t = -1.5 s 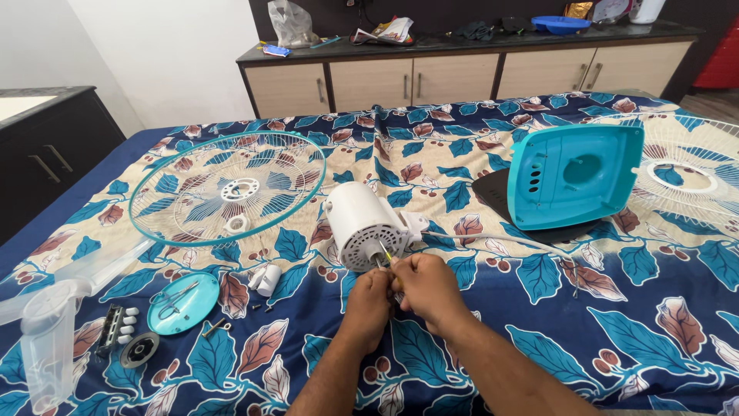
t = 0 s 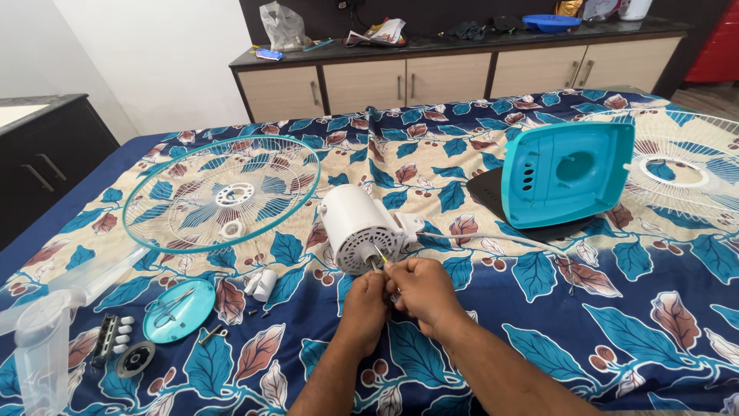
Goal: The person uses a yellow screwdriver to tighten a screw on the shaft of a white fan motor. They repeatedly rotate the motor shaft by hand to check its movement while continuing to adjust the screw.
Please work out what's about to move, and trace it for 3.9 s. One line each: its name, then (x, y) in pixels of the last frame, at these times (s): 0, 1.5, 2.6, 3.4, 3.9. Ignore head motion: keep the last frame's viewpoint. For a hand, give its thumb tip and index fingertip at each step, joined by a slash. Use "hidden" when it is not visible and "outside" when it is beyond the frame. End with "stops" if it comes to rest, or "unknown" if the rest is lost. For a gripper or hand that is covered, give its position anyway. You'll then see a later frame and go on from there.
left hand: (379, 272)/(391, 287) (376, 272)/(385, 286) (372, 262)/(380, 271) (371, 263)/(381, 274) (371, 263)/(380, 282)
right hand: (389, 268)/(389, 279) (385, 273)/(388, 275) (379, 300)/(391, 282) (399, 264)/(388, 275) (388, 268)/(391, 280)

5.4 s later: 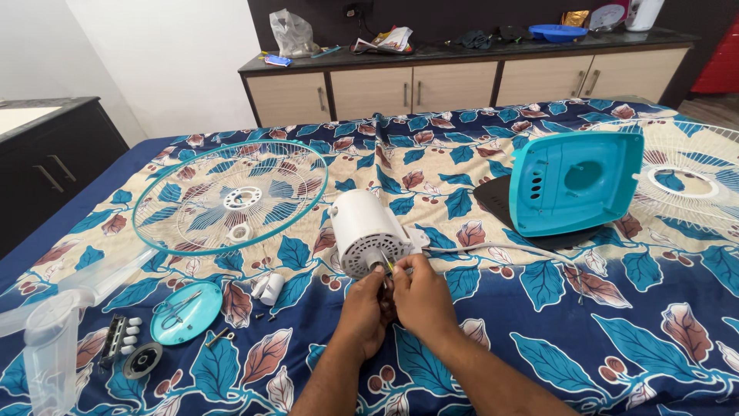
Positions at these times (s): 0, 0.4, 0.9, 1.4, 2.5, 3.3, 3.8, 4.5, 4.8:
yellow screwdriver: (389, 266) (396, 273) (405, 268) (409, 254) (405, 244) (420, 249) (433, 260) (436, 266) (437, 269)
left hand: (379, 267)/(386, 286) (379, 268)/(388, 284) (379, 268)/(385, 287) (379, 269)/(386, 287) (363, 268)/(396, 267) (365, 270)/(394, 269) (366, 292)/(364, 282) (382, 297)/(378, 296) (314, 284)/(308, 288)
right hand: (395, 269)/(400, 267) (402, 262)/(400, 273) (394, 274)/(397, 263) (402, 256)/(405, 247) (408, 240)/(406, 239) (426, 253)/(431, 253) (429, 262)/(435, 261) (428, 267)/(432, 266) (428, 273)/(431, 270)

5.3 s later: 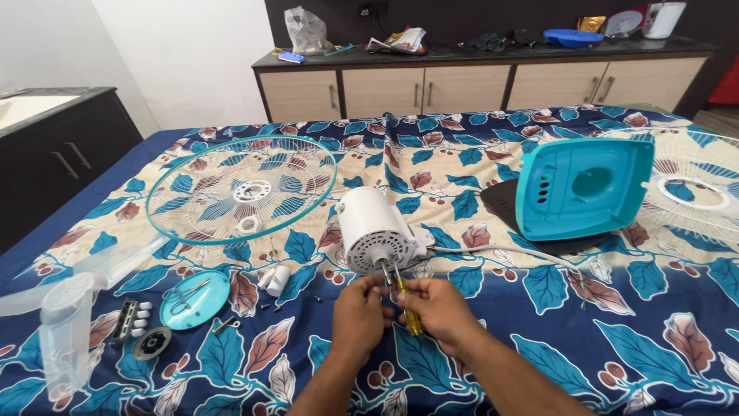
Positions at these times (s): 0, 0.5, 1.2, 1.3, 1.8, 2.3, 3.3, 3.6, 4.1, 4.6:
yellow screwdriver: (406, 303) (409, 301) (406, 270) (406, 275) (407, 270) (410, 281) (407, 265) (411, 281) (405, 264) (411, 259)
left hand: (379, 291)/(386, 280) (379, 286)/(392, 276) (384, 247)/(392, 271) stops
right hand: (398, 296)/(391, 290) (403, 291)/(392, 290) (409, 284)/(417, 282) (403, 277)/(409, 281) (400, 277)/(409, 271) (403, 264)/(405, 279) (410, 277)/(415, 277) (405, 272)/(401, 275) (408, 270)/(405, 276) (417, 269)/(423, 267)

